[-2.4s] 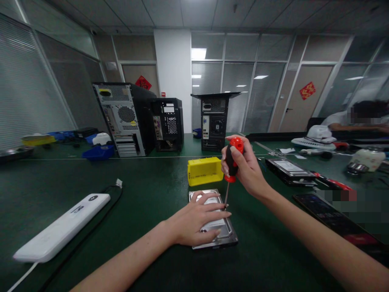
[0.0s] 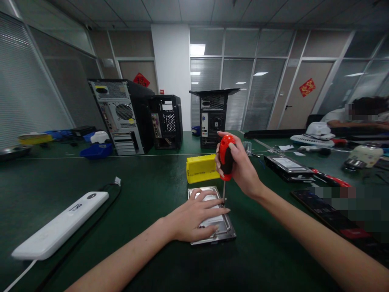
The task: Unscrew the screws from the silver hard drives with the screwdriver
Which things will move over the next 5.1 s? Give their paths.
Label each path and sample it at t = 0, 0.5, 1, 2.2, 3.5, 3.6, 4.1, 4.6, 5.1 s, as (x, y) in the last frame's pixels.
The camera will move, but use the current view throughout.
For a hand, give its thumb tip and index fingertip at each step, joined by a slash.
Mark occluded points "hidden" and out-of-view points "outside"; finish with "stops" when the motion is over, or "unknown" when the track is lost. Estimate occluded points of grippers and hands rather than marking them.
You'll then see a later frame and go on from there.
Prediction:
red and black screwdriver: (226, 169) (227, 168) (238, 160) (264, 205) stops
left hand: (219, 231)/(232, 212) (219, 231)/(232, 212) (219, 230)/(233, 212) (191, 184)/(191, 200) (197, 199)/(200, 196) stops
right hand: (229, 147)/(220, 136) (222, 153)/(224, 139) (249, 131)/(234, 124) (232, 214)/(222, 211) (225, 205)/(220, 205) (225, 206)/(219, 205) (227, 208)/(219, 206) (228, 208)/(220, 206) (224, 204)/(222, 205)

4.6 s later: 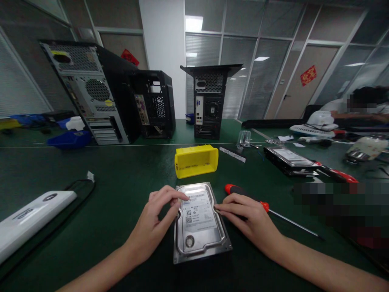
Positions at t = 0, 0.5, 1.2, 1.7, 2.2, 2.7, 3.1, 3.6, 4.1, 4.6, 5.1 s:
right hand: (223, 213)/(213, 210) (218, 209)/(216, 210) (220, 209)/(213, 208) (221, 211)/(215, 211) (226, 213)/(216, 211) (226, 214)/(214, 208) (228, 215)/(214, 210) (228, 217)/(214, 210) stops

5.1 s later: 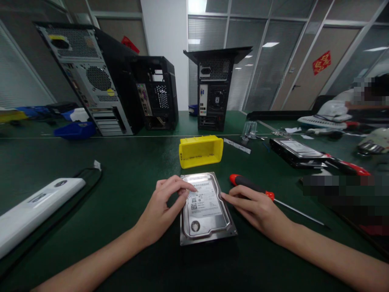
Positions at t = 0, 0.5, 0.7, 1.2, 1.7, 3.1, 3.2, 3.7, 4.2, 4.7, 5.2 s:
red and black screwdriver: (270, 195) (270, 195) (270, 195) (270, 195) (270, 195) (265, 190) (265, 174) (255, 144) (248, 152) stops
small metal screw: (221, 195) (220, 196) (220, 196) (220, 197) (221, 196) hidden hidden (228, 202) stops
left hand: (188, 192)/(196, 193) (188, 192)/(195, 193) (188, 192)/(195, 193) (189, 192)/(196, 193) (188, 192)/(195, 194) (240, 281)/(237, 216) (242, 275)/(238, 216) (245, 276)/(243, 218) unknown
right hand: (235, 205)/(219, 196) (236, 204)/(219, 196) (237, 204)/(220, 196) (236, 205)/(219, 196) (236, 204)/(220, 196) (267, 193)/(258, 188) (264, 181)/(257, 171) (250, 151)/(240, 139) (243, 160)/(235, 149) (244, 162)/(235, 150) (243, 160)/(235, 147)

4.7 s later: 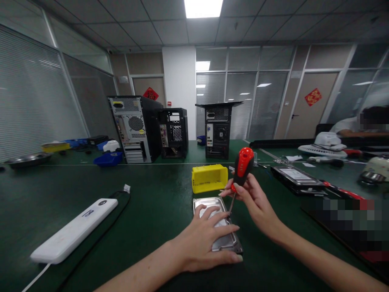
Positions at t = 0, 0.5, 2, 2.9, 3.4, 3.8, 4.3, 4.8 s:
red and black screwdriver: (239, 179) (239, 179) (254, 213) stops
small metal screw: (230, 215) (231, 215) (238, 220) (230, 215) (227, 214) (229, 216) stops
left hand: (243, 265)/(242, 229) (244, 267)/(243, 229) (238, 269)/(242, 232) (236, 267)/(240, 230) (235, 265)/(241, 230) stops
right hand: (237, 185)/(232, 177) (237, 184)/(233, 175) (250, 216)/(244, 204) (231, 216)/(229, 217) (232, 216)/(226, 214) (233, 219)/(227, 219) stops

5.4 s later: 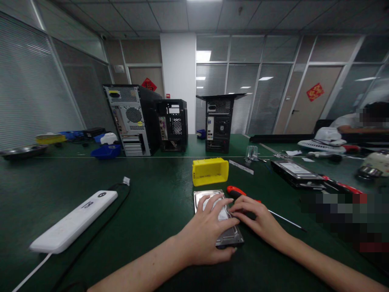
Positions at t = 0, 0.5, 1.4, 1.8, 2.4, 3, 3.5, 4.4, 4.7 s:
left hand: (235, 256)/(241, 223) (236, 254)/(241, 225) (239, 243)/(237, 210) (221, 210)/(222, 205) (227, 208)/(230, 207) (227, 209)/(229, 208) (227, 209)/(228, 208) (233, 216)/(233, 204) (233, 216)/(234, 204)
right hand: (234, 214)/(229, 215) (233, 213)/(227, 213) (232, 207)/(226, 209) (230, 208)/(227, 210) (232, 207)/(227, 206) (233, 209)/(229, 211) stops

